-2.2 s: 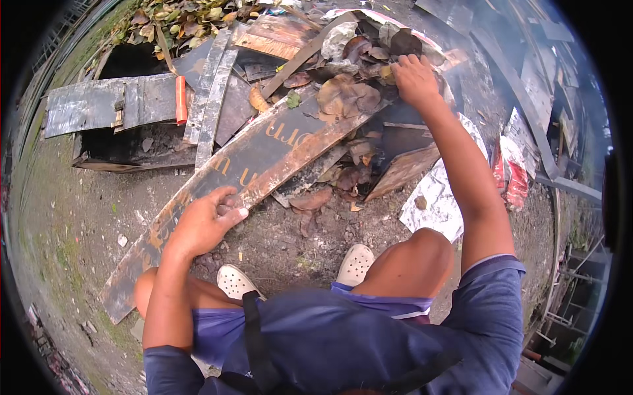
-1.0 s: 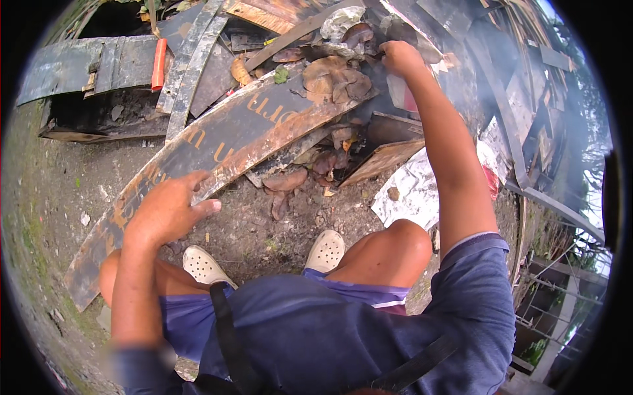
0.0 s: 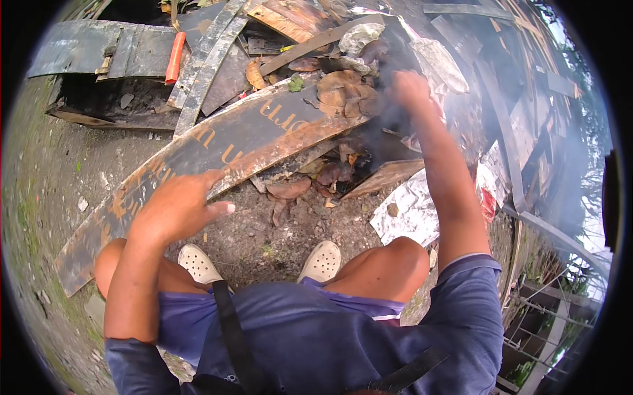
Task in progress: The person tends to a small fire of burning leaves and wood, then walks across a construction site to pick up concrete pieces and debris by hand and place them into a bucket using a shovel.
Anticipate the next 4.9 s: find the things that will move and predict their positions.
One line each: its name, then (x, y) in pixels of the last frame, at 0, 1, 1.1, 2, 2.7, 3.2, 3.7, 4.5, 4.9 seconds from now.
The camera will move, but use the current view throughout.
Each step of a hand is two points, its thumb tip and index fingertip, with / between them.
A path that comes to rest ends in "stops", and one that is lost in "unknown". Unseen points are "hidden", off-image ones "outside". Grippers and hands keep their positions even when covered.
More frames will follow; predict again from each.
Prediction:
dark grey dry leaf: hidden (341, 96) (313, 96) (266, 93) (266, 93) (266, 93) (266, 93) (277, 89) (399, 102)
reddish-brown dry leaf: (289, 188) (289, 188) (289, 188) (289, 188) (278, 193) (332, 175) hidden hidden hidden
left hand: (225, 208)/(219, 176) (289, 174)/(280, 149) (284, 213)/(276, 184) (226, 199)/(224, 166) (223, 195)/(219, 162) (222, 192)/(219, 157) (214, 195)/(211, 159) (209, 199)/(206, 165) (206, 197)/(203, 163)
right hand: (394, 87)/(399, 83) (358, 98)/(360, 90) (325, 105)/(325, 90) (387, 119)/(386, 118) (287, 182)/(296, 186) (336, 179)/(342, 176) (408, 102)/(412, 102) (278, 104)/(280, 103) (416, 94)/(411, 91)

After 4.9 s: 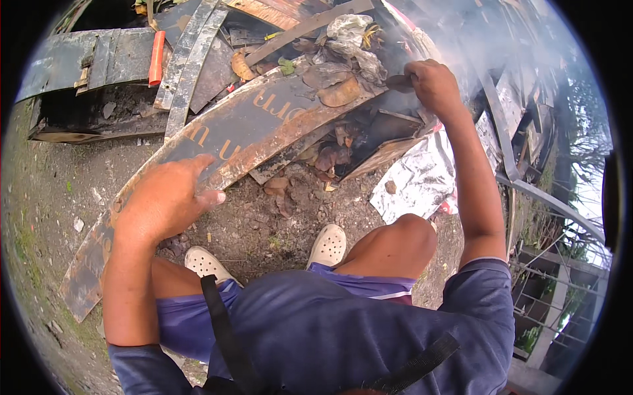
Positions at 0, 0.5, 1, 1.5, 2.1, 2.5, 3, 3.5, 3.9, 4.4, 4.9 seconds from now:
large orange-brown dry leaf: (339, 93) (337, 94) hidden hidden (392, 113) stops
left hand: (215, 198)/(206, 162) (222, 199)/(213, 161) (225, 196)/(217, 157) (225, 195)/(217, 157) (236, 192)/(229, 155) (234, 190)/(226, 154) (233, 191)/(226, 154) (220, 202)/(212, 162) (229, 195)/(223, 158) (227, 197)/(221, 159) (219, 202)/(214, 161)
right hand: (415, 75)/(409, 72) (359, 98)/(357, 87) (342, 101)/(332, 89) (413, 96)/(409, 87) (407, 101)/(402, 92) (391, 83)/(389, 74) (330, 210)/(340, 207) (323, 179)/(335, 185) (313, 166)/(323, 176) (327, 166)/(327, 177) (307, 144)/(304, 150)

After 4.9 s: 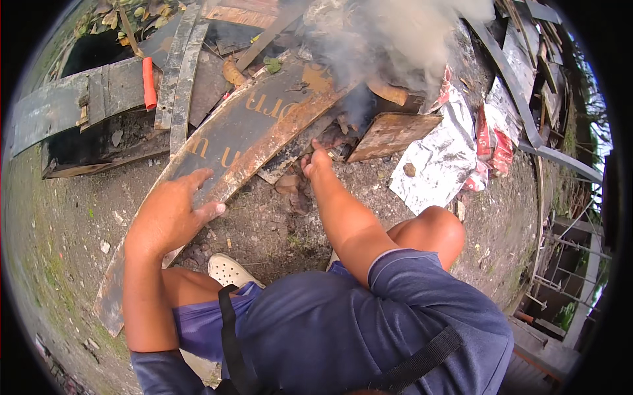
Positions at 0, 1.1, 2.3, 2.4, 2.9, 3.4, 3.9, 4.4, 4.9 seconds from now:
left hand: (215, 211)/(207, 171) (222, 205)/(211, 169) (216, 205)/(208, 198) (224, 191)/(219, 178) (242, 194)/(228, 170) (241, 203)/(228, 179) (231, 188)/(218, 152) (242, 190)/(232, 157) (242, 186)/(233, 150)
right hand: (315, 138)/(313, 144) (425, 67)/(429, 67) (313, 67)/(307, 61) (357, 44)/(349, 33) (320, 214)/(319, 201) (301, 203)/(298, 193) (333, 53)/(328, 48) (394, 75)/(394, 75) (293, 209)/(280, 201)

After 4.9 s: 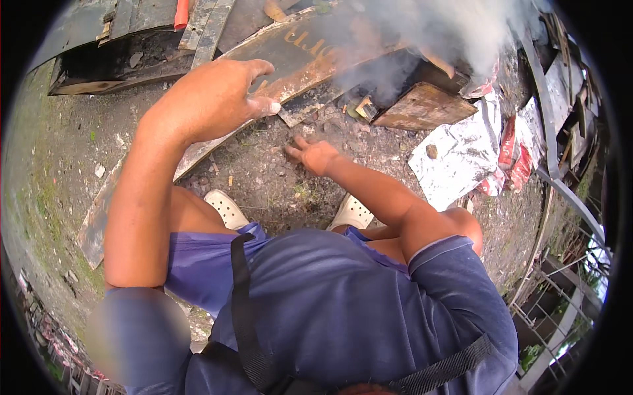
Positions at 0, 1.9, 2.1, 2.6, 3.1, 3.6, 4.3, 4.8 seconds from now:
white and red empty sack: (457, 150) (457, 150) (457, 150) (457, 150) (457, 150) (457, 150) (465, 147) (537, 143)
handful of dry leaves and scraps: hidden (316, 117) (324, 143) (428, 120) (408, 42) (440, 37) hidden hidden
left hand: (267, 104)/(264, 68) (309, 149)/(304, 119) (311, 149)/(304, 121) (318, 120)/(316, 111) (375, 52)/(366, 50) (388, 12)/outside (254, 31)/(261, 17) (212, 89)/(216, 68)
right hand: (307, 158)/(295, 147) (323, 123)/(324, 118) (340, 145)/(339, 141) (444, 137)/(440, 127) (450, 61)/(444, 53) (460, 49)/(459, 38) (422, 187)/(431, 181) (576, 190)/(576, 190)

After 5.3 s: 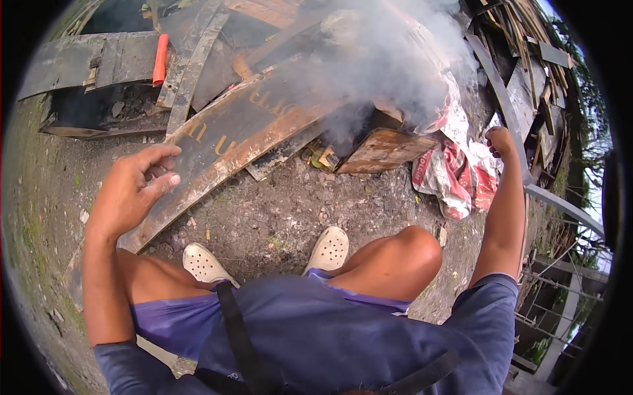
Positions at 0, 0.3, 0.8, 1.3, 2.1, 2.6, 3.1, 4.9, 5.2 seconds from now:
white and red empty sack: (473, 168) (489, 139) (489, 139) (489, 139) hidden hidden hidden hidden hidden
left hand: (169, 182)/(172, 153) (167, 203)/(167, 170) (54, 319)/(51, 291) outside outside outside outside unknown
right hand: (488, 133)/(486, 135) (499, 120)/(501, 123) (331, 312)/(338, 305) (465, 205)/(459, 208) (372, 347)/(373, 320) unknown

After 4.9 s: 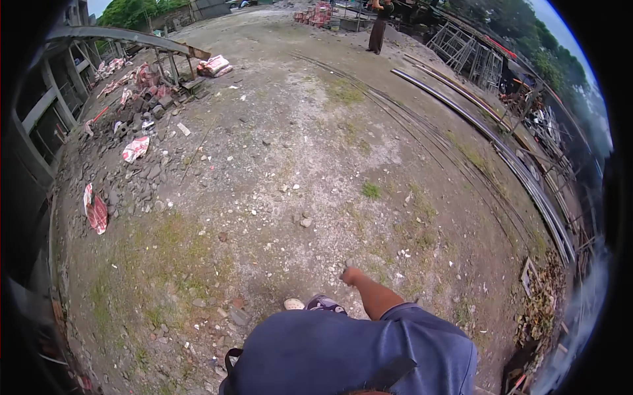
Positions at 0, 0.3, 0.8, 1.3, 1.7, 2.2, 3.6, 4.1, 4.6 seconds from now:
thin metal rod: hidden hidden hidden (208, 150) (208, 150) (208, 150) (215, 103) (241, 105) (283, 89)
left hand: (241, 347)/(243, 346) (211, 292)/(212, 292) (175, 188)/(176, 188) (175, 173)/(177, 176) (167, 128)/(168, 132) (188, 124)/(188, 128) (183, 128)/(186, 137) (187, 105)/(192, 101) (266, 64)/(268, 65)
right hand: (351, 277)/(355, 276) (253, 172)/(256, 172) (307, 221)/(313, 225) (224, 87)/(226, 89) (209, 86)/(210, 88) (214, 111)/(216, 112) (214, 91)/(217, 91) (243, 82)/(246, 82) (326, 106)/(322, 109)

